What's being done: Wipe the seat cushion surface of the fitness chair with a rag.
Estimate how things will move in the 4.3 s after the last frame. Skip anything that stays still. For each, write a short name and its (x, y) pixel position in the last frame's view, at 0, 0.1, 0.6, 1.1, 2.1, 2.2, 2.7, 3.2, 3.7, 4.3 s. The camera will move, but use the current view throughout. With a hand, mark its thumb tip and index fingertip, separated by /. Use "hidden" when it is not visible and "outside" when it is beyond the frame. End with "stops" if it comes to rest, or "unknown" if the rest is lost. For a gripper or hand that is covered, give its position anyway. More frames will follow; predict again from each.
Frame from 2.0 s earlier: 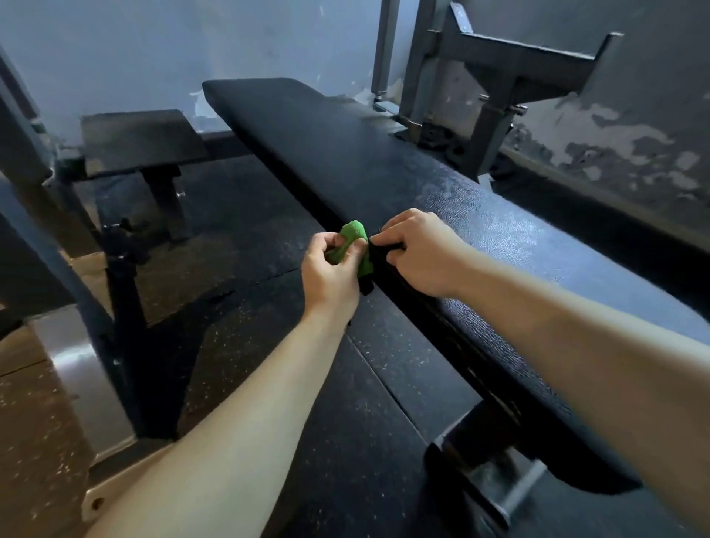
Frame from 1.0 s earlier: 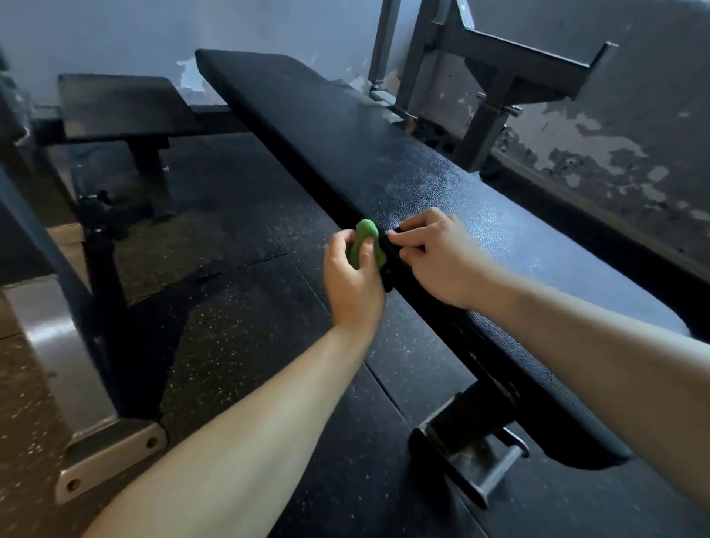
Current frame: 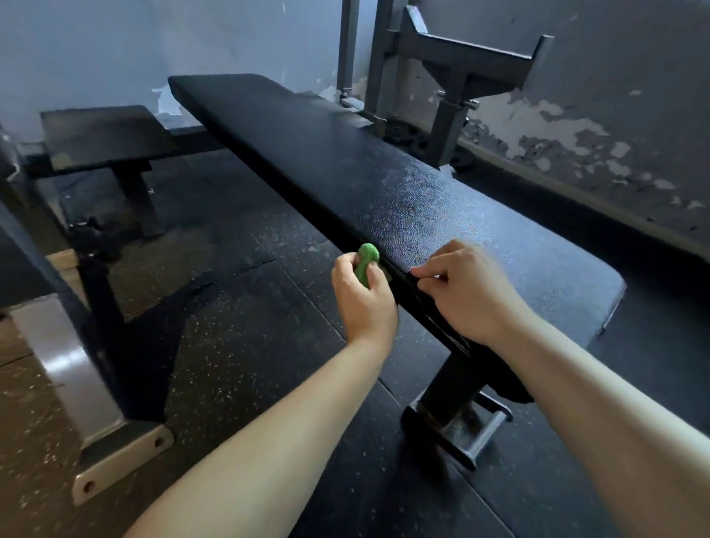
green rag: (367, 264) (358, 255) (387, 278) (416, 308) (430, 330) (433, 331) (444, 337) (462, 354) (472, 362) (484, 378)
left hand: (370, 267)/(365, 260) (357, 261)/(354, 253) (386, 283)/(385, 275) (418, 310)/(418, 305) (435, 322)/(432, 322) (437, 325)/(438, 326) (447, 336)/(450, 328) (463, 356)/(467, 346) (473, 367)/(475, 357) (485, 383)/(487, 375)
right hand: (421, 280)/(409, 269) (421, 279)/(409, 268) (431, 293)/(419, 281) (455, 313)/(441, 302) (490, 341)/(481, 329) (496, 345)/(486, 333) (526, 361)/(515, 345) (526, 358)/(513, 346) (525, 359)/(510, 345) (547, 363)/(530, 351)

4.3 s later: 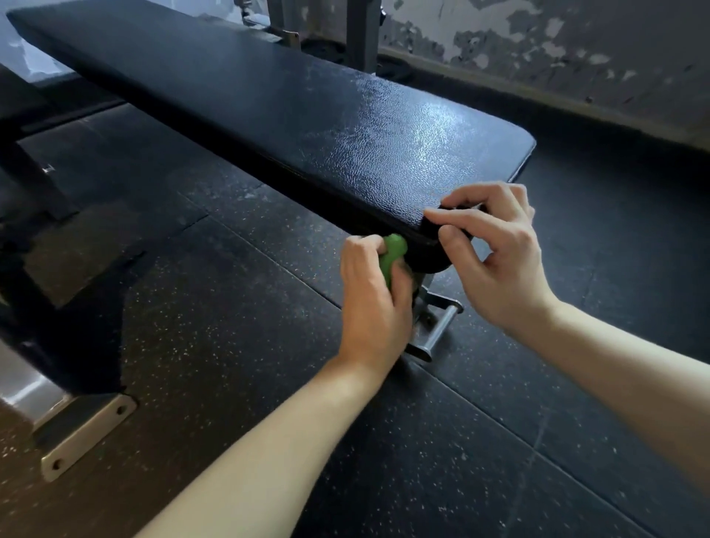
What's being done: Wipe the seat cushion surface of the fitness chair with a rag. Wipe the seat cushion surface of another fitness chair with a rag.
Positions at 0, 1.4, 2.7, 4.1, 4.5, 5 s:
green rag: (393, 256) (406, 275) (481, 285) hidden hidden hidden
left hand: (395, 262)/(394, 252) (393, 280)/(401, 251) (341, 220)/(323, 184) unknown
right hand: (445, 223)/(429, 215) (445, 297)/(448, 288) (473, 269)/(469, 274) unknown

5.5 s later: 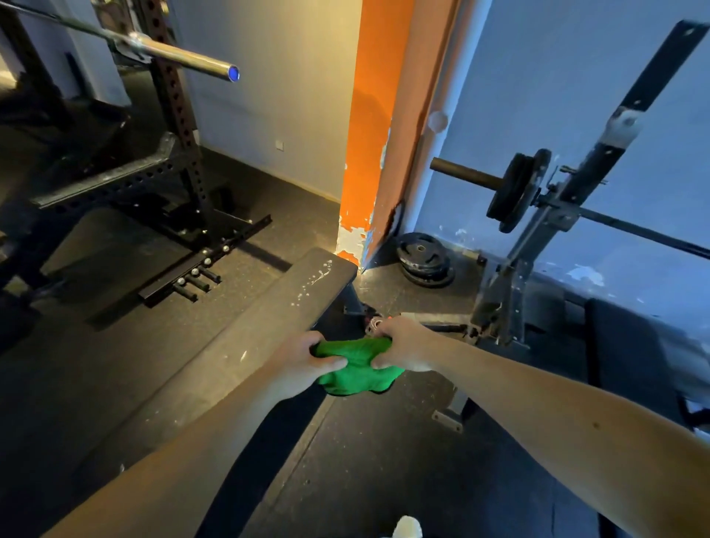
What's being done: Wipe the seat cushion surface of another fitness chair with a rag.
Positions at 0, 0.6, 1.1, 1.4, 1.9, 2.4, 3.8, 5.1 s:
green rag: (357, 366) (367, 283) (368, 249) (356, 246) (355, 270) (345, 270) (339, 264) (325, 255)
left hand: (346, 361)/(328, 362) (353, 268)/(347, 277) (354, 246)/(356, 240) (341, 248)/(341, 246) (343, 277)/(342, 276) (341, 283)/(334, 277) (334, 287)/(322, 280) (329, 291)/(312, 284)
right hand: (372, 364)/(373, 349) (371, 279)/(376, 273) (371, 253)/(363, 249) (357, 245)/(358, 246) (354, 271)/(353, 266) (344, 277)/(342, 273) (338, 270)/(334, 264) (324, 260)/(324, 260)

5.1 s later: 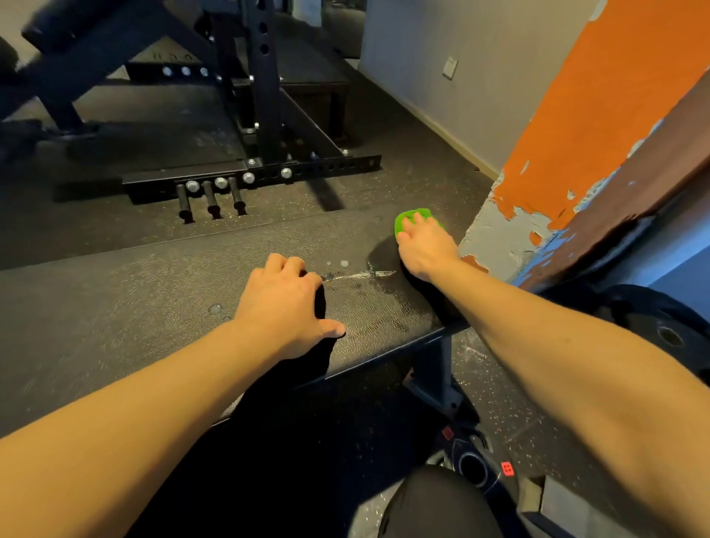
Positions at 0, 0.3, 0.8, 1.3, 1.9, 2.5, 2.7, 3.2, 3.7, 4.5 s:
green rag: (414, 224) (407, 224) (396, 218) (357, 211) (384, 214) (383, 243) (364, 275) (397, 264) (376, 281) (378, 309)
left hand: (351, 328)/(321, 279) (352, 330)/(316, 284) (354, 328)/(316, 282) (351, 326)/(314, 281) (349, 323)/(315, 277) (350, 324)/(316, 278) (350, 323)/(317, 276) (349, 323)/(315, 277) (351, 323)/(316, 277) (346, 331)/(325, 297)
right hand: (404, 235)/(406, 237) (398, 236)/(396, 222) (389, 232)/(382, 219) (355, 218)/(347, 209) (384, 230)/(379, 228) (374, 260)/(371, 250) (362, 295)/(352, 279) (398, 265)/(396, 265) (382, 279)/(367, 281) (371, 336)/(360, 319)

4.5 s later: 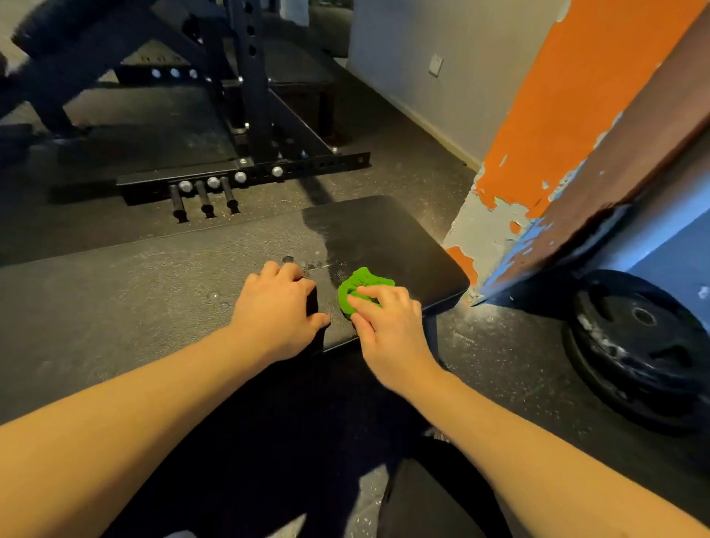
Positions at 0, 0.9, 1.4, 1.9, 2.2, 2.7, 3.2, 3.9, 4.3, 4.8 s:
green rag: (364, 292) (368, 266) (384, 244) (337, 257) (331, 269) (331, 300) (323, 315) (357, 259) (302, 267) (299, 255)
left hand: (335, 312)/(315, 283) (314, 322)/(297, 285) (313, 321)/(295, 283) (314, 320)/(297, 281) (302, 329)/(290, 285) (291, 336)/(280, 291) (280, 338)/(272, 295) (246, 303)/(228, 276) (233, 292)/(225, 280) (233, 292)/(215, 274)
right hand: (358, 316)/(348, 302) (367, 261)/(360, 263) (384, 240)/(391, 240) (341, 254)/(328, 254) (335, 272)/(319, 270) (326, 330)/(316, 310) (320, 348)/(309, 327) (344, 278)/(344, 263) (295, 287)/(290, 269) (294, 275)/(288, 260)

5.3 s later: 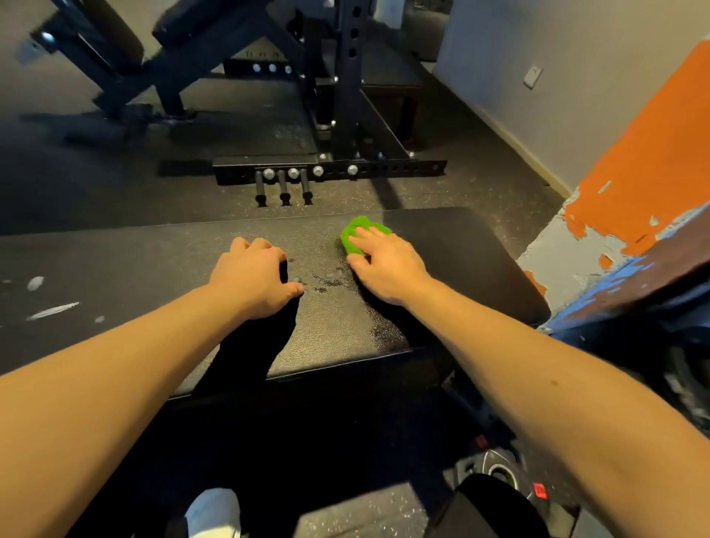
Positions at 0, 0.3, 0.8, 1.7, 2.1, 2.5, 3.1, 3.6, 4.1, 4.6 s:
green rag: (364, 235) (387, 213) (384, 207) (369, 254) (359, 300) (346, 320) (337, 314) (307, 300) (295, 321) (301, 319)
left hand: (307, 284)/(284, 257) (293, 292)/(271, 262) (284, 299)/(271, 266) (281, 342)/(267, 286) (289, 353)/(279, 293) (287, 353)/(281, 293) (268, 357)/(269, 295) (293, 309)/(294, 223) (282, 312)/(268, 316) (303, 295)/(296, 290)
right hand: (353, 252)/(351, 236) (368, 227)/(375, 226) (373, 215)/(376, 229) (360, 273)/(356, 248) (352, 326)/(348, 295) (327, 349)/(333, 318) (316, 346)/(320, 323) (331, 278)/(297, 280) (329, 323)/(319, 298) (322, 283)/(318, 266)

